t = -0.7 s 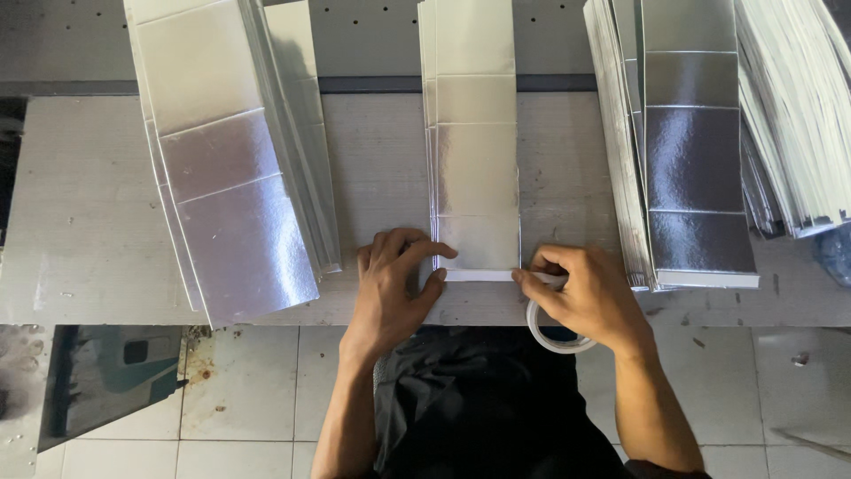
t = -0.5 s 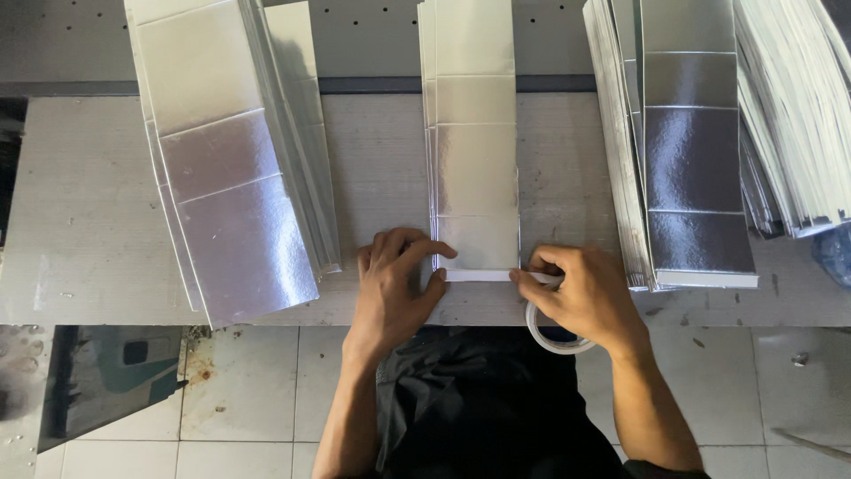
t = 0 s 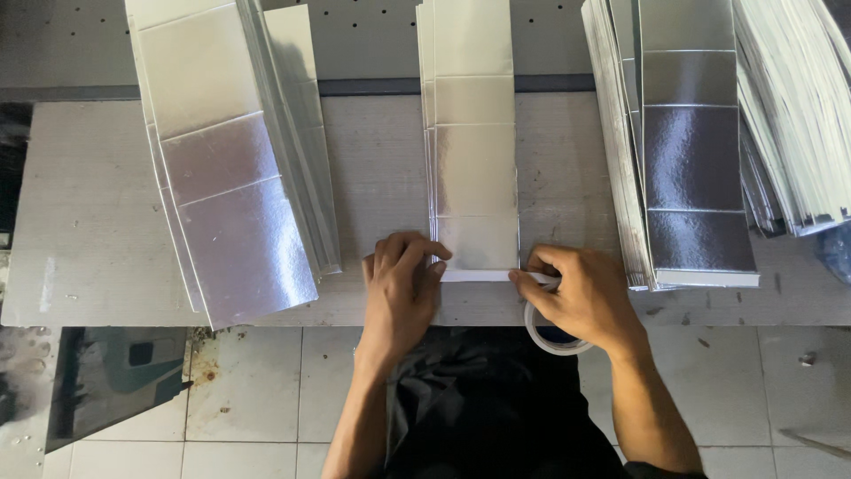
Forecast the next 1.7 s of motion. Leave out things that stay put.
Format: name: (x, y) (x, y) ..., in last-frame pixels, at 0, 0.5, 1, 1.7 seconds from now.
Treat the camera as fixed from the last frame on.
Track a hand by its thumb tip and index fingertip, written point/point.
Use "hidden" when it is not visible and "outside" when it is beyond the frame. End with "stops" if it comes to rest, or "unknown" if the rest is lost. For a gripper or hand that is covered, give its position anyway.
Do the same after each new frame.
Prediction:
white tape roll: (560, 322) (561, 322) (568, 334) (573, 335)
creased silver cardboard strip: (476, 140) (476, 140) (476, 140) (511, 79)
left hand: (442, 268)/(447, 260) (515, 263)/(526, 214) (524, 276)/(521, 217) (552, 206)/(568, 174)
right hand: (510, 270)/(541, 286) (524, 266)/(535, 287) (562, 325)/(567, 325) (560, 279)/(556, 296)

